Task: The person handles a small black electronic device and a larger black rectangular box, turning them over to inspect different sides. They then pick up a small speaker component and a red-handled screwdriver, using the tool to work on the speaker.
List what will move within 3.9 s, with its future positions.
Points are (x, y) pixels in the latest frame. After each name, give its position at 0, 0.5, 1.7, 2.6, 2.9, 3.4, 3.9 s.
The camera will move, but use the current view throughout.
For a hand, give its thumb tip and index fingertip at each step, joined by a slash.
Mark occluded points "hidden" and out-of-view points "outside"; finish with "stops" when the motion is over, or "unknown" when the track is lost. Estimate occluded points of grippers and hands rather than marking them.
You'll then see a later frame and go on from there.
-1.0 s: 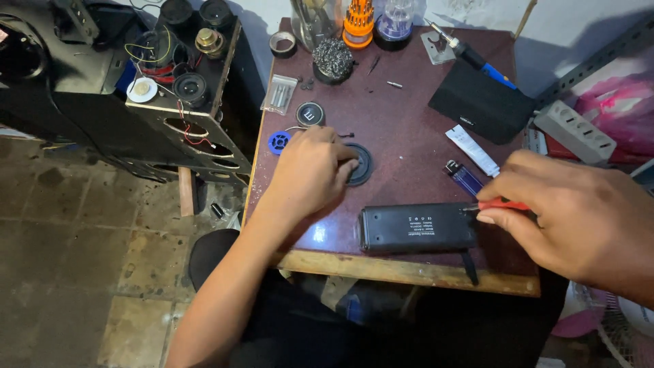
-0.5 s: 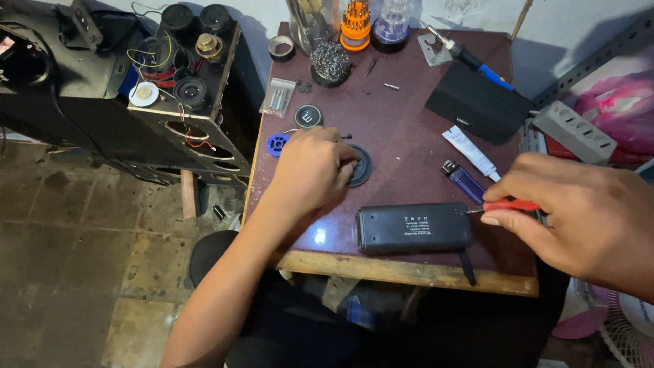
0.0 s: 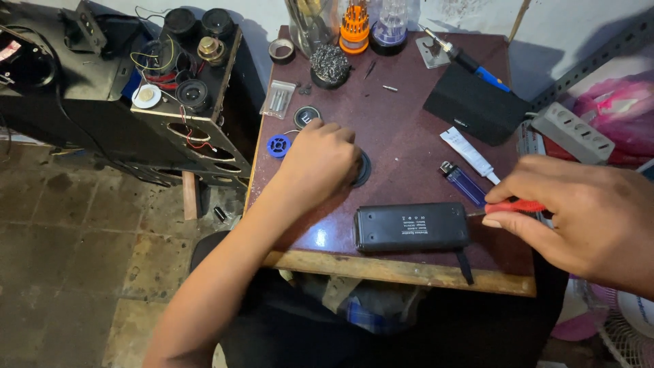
red-handled screwdriver: (513, 208) (514, 208) (520, 203) (512, 204) (512, 208) (515, 212) (468, 171)
left hand: (345, 169)/(342, 168) (347, 156)/(339, 157) (331, 172)/(337, 162) (346, 168)/(340, 162) (342, 166)/(334, 167) (341, 156)/(324, 160) (336, 162)/(337, 159)
right hand: (491, 214)/(494, 202) (492, 216)/(496, 202) (498, 213)/(501, 202) (490, 215)/(492, 203) (491, 217)/(493, 206) (495, 221)/(496, 212) (440, 186)/(441, 174)

